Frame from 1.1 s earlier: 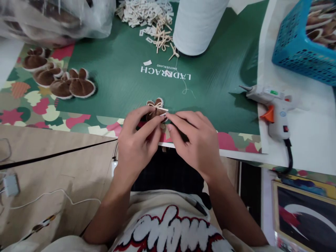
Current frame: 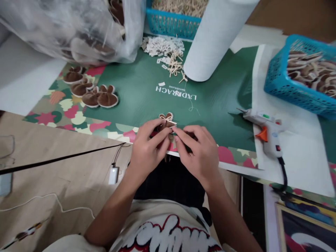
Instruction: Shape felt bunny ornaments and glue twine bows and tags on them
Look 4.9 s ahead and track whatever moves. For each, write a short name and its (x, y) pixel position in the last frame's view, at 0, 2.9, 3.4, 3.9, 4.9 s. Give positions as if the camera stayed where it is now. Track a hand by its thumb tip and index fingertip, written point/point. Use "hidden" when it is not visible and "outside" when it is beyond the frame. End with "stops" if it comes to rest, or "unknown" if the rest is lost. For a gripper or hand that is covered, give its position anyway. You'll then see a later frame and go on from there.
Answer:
brown felt bunny with bow: (166, 122) outside hidden hidden hidden
brown felt bunny: (108, 98) (108, 98) (108, 98) (107, 98) (184, 125)
white hot glue gun: (267, 127) (267, 127) (267, 127) (267, 127) (284, 129)
right hand: (178, 137)/(172, 128) outside (311, 125)/(279, 125) (261, 149)/(269, 152) (281, 146)/(259, 136)

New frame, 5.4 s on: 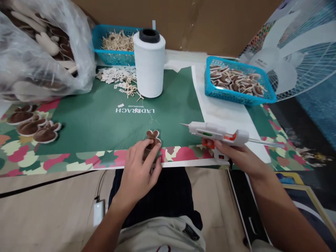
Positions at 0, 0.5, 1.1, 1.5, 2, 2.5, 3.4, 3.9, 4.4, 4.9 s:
white hot glue gun: (220, 136) (191, 140) (189, 139) (190, 139) (190, 138) (191, 139) (197, 149) (196, 149) (197, 149) (200, 147)
left hand: (156, 158)/(161, 145) (157, 161)/(161, 147) (158, 162)/(161, 148) (158, 161)/(162, 147) (159, 161)/(161, 148) (159, 161)/(161, 147) (158, 161)/(160, 151) stops
right hand: (213, 140)/(205, 139) (181, 151)/(176, 145) (178, 151)/(175, 144) (180, 151)/(179, 147) (180, 150)/(179, 148) (181, 151)/(182, 151) (185, 159)/(178, 147) (183, 160)/(178, 151) (185, 160)/(182, 154) (187, 158)/(185, 153)

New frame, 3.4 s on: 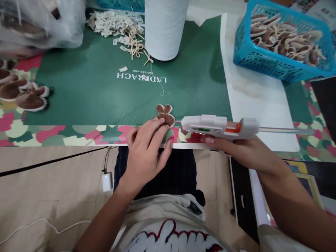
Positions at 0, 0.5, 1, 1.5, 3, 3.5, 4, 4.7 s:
brown felt bunny: (165, 116) (165, 116) (165, 116) (165, 116) (164, 117) (153, 115) (142, 112) (145, 112)
white hot glue gun: (222, 128) (219, 128) (219, 128) (223, 126) (261, 113) (266, 112) stops
beige twine bow: hidden hidden hidden hidden hidden hidden (127, 42) (120, 107)
left hand: (168, 140)/(171, 129) (168, 140)/(172, 128) (168, 140)/(172, 128) (169, 140)/(172, 129) (165, 141)/(169, 131) (152, 138)/(159, 126) (136, 136)/(141, 123) (127, 128)/(113, 98)
right hand: (203, 139)/(193, 125) (199, 140)/(192, 130) (201, 140)/(196, 134) (204, 138)/(199, 132) (243, 117)/(239, 116) (278, 99)/(279, 114) (137, 52)/(139, 65) (110, 86)/(118, 98)

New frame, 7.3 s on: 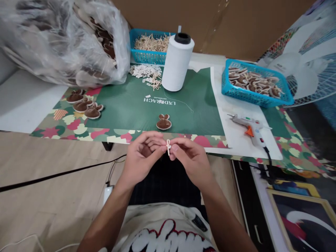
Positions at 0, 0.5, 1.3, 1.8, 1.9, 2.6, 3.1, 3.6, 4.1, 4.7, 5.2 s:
beige twine bow: (169, 146) (166, 129) (164, 115) (165, 113) (164, 113) (163, 118) stops
left hand: (169, 148)/(165, 136) (168, 126)/(165, 119) (163, 113)/(163, 110) (165, 112)/(164, 108) (165, 111)/(164, 107) (162, 118)/(165, 114) (161, 119)/(166, 115) (162, 117)/(167, 115) stops
right hand: (172, 144)/(170, 144) (168, 128)/(167, 124) (167, 110)/(164, 111) (166, 112)/(165, 109) (166, 112)/(165, 109) (166, 115)/(162, 115) (167, 116)/(163, 118) (172, 115)/(166, 113) (174, 118)/(163, 121) (174, 120)/(163, 124) (176, 117)/(165, 120)

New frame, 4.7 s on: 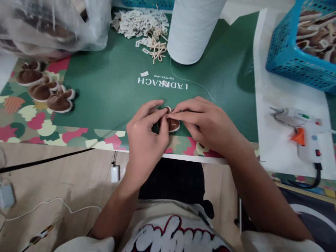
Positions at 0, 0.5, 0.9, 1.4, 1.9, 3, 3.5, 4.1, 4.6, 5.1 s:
small white tag: (144, 74) (144, 74) (144, 74) (144, 74) (146, 77) (177, 151) (175, 126) stops
left hand: (166, 115)/(174, 112) (165, 117)/(174, 114) (153, 118)/(162, 108) (150, 136)/(160, 120) (139, 138)/(141, 122) (172, 152)/(173, 147) (169, 132)/(176, 124) (170, 136)/(182, 129) (173, 135)/(182, 129) (174, 134)/(181, 127)
right hand: (184, 118)/(166, 124) (188, 115)/(169, 120) (172, 74)/(161, 75) (148, 79)/(140, 75) (151, 86)/(145, 88) (186, 148)/(182, 154) (182, 127)/(177, 127) (181, 125)/(174, 129) (183, 137)/(173, 128) (183, 136)/(173, 125)

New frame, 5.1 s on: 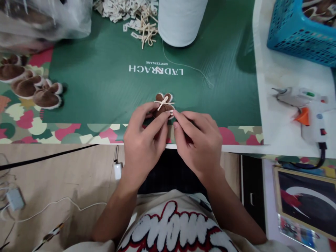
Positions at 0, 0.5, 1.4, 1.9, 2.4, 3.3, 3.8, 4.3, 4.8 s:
left hand: (170, 122)/(178, 114) (171, 123)/(179, 114) (165, 121)/(173, 112) (165, 121)/(173, 112) (164, 124)/(176, 112) (159, 118)/(154, 106) (156, 105)/(161, 99) stops
right hand: (180, 124)/(169, 113) (180, 124)/(169, 114) (177, 122)/(170, 112) (176, 122)/(170, 113) (176, 123)/(169, 112) (185, 109)/(178, 95) (167, 98)/(159, 103) (169, 101)/(160, 104) (171, 102)/(157, 105)

